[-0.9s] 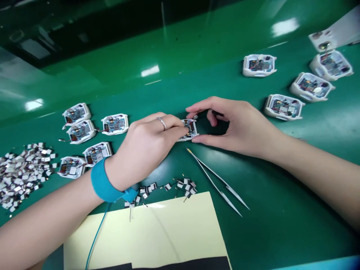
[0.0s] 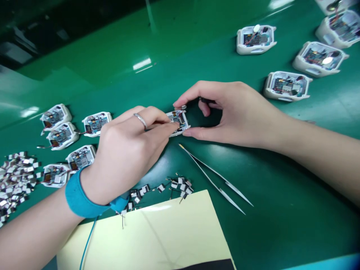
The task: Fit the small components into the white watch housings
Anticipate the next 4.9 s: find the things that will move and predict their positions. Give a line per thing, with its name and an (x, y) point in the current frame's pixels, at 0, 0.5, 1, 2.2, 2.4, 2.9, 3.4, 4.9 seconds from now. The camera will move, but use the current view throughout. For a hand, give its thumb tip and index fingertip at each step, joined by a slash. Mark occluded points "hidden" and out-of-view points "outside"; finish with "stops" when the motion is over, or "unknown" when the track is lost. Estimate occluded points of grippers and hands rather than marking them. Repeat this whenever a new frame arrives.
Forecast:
black plastic pry tool: (207, 101) (210, 100) (214, 93) (203, 106) (204, 106) (203, 107) (191, 117) hidden
left hand: (173, 130)/(176, 127) (173, 129)/(175, 130) (175, 131)/(171, 134) (171, 127)/(173, 131) (174, 128)/(176, 131) (175, 132)/(178, 128) (174, 131)/(170, 135) (162, 148)/(164, 127)
right hand: (185, 132)/(177, 111) (191, 118)/(180, 104) (204, 99)/(201, 95) (197, 111)/(215, 121) (196, 113)/(217, 123) (201, 110)/(216, 124) (189, 116)/(201, 128) unknown

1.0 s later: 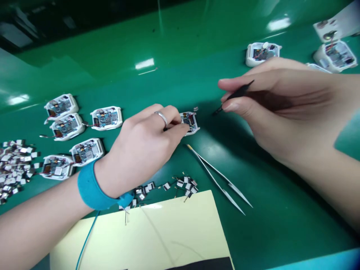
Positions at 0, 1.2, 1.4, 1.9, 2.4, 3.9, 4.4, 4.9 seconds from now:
black plastic pry tool: (233, 97) (224, 108) (225, 109) (223, 109) (209, 119) hidden hidden hidden
left hand: (188, 131)/(182, 133) (183, 127)/(184, 131) (186, 128)/(187, 130) (188, 132)/(189, 128) (187, 130)/(180, 134) (173, 147)/(175, 126) unknown
right hand: (223, 103)/(220, 99) (217, 113)/(232, 124) (217, 115)/(234, 126) (222, 112)/(233, 126) (207, 117)/(217, 130) unknown

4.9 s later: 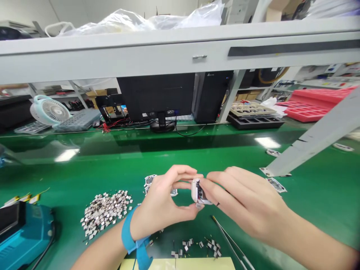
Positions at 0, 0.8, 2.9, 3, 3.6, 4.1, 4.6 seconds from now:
white watch housing: (202, 191) (205, 191) (138, 181) stops
white watch housing: (273, 153) (273, 153) hidden (231, 155) (207, 191) (203, 196) (206, 193)
black plastic pry tool: hidden (223, 182) hidden hidden hidden hidden (219, 192)
left hand: (198, 208)/(198, 175) (200, 207)/(195, 175) (166, 227)/(174, 232) (166, 230)/(172, 235) (168, 214)/(173, 219) (212, 209)/(211, 210) (203, 199)/(206, 199)
right hand: (218, 188)/(206, 189) (205, 180)/(204, 185) unknown

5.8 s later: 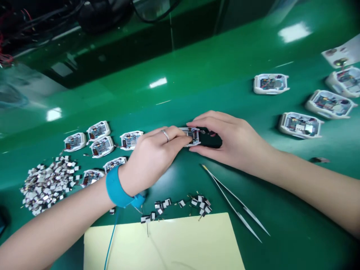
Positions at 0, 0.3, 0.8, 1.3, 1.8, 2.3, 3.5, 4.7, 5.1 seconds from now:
white watch housing: (190, 137) (190, 136) (190, 136) (191, 136) (191, 136) (191, 136) (191, 137) (179, 145) (180, 145)
left hand: (185, 142)/(191, 141) (188, 143)/(193, 142) (191, 144)/(194, 143) (193, 144)/(192, 142) (194, 141)/(194, 142) (194, 140)/(193, 143) (187, 142)/(184, 147) (175, 158)/(174, 114) (177, 161)/(179, 97)
right hand: (191, 149)/(187, 128) (193, 146)/(191, 132) (195, 144)/(193, 136) (195, 144)/(193, 134) (195, 144)/(194, 137) (195, 145)/(193, 136) (198, 137)/(204, 142) (180, 146)/(174, 147) (187, 140)/(186, 143)

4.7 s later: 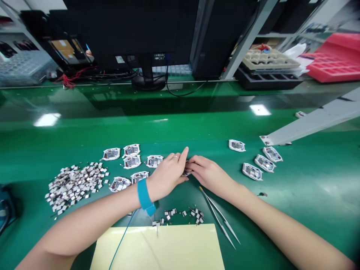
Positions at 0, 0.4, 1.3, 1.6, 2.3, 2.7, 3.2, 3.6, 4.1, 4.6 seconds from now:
white watch housing: (187, 170) (194, 167) (203, 176) (196, 172) (192, 180) (162, 175) stops
white watch housing: (237, 146) (237, 146) (237, 146) (237, 146) (235, 145) (234, 144) (204, 172) (203, 175) (201, 175) (206, 182)
small silver component with wire: hidden hidden hidden hidden (157, 227) (157, 227) (161, 224) (150, 225) (151, 217) (164, 227)
left hand: (184, 178)/(189, 150) (191, 176)/(198, 146) (199, 188)/(206, 149) (198, 186)/(201, 149) (189, 189)/(191, 163) (151, 202)/(157, 194) (161, 228)/(159, 226) (150, 222)/(155, 217) (150, 217)/(157, 195) (160, 208)/(159, 188)
right hand: (190, 170)/(185, 170) (201, 165)/(198, 166) (206, 167)/(204, 172) (206, 169)/(203, 168) (216, 159)/(211, 155) (235, 150)/(236, 142) (205, 179)/(210, 169) (205, 168)/(204, 170) (208, 174)/(211, 177) (165, 221)/(169, 219)

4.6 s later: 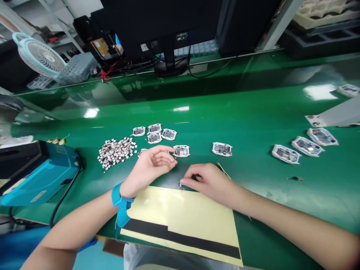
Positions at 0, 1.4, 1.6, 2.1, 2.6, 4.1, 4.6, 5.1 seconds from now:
white watch housing: (222, 149) (230, 146) (230, 146) (232, 147) (232, 147) (226, 148) stops
left hand: (177, 168)/(177, 154) (225, 149)/(225, 150) (225, 149)/(227, 151) (230, 150)/(228, 151) (231, 151)/(228, 151) (222, 154)/(227, 152) (220, 152)/(224, 153) (223, 149)/(225, 152)
right hand: (181, 181)/(185, 181) (228, 155)/(226, 143) (228, 154)/(227, 144) (228, 156)/(227, 146) (228, 155)/(227, 146) (242, 146)/(245, 144) (234, 151)/(239, 152) (232, 148)/(242, 155)

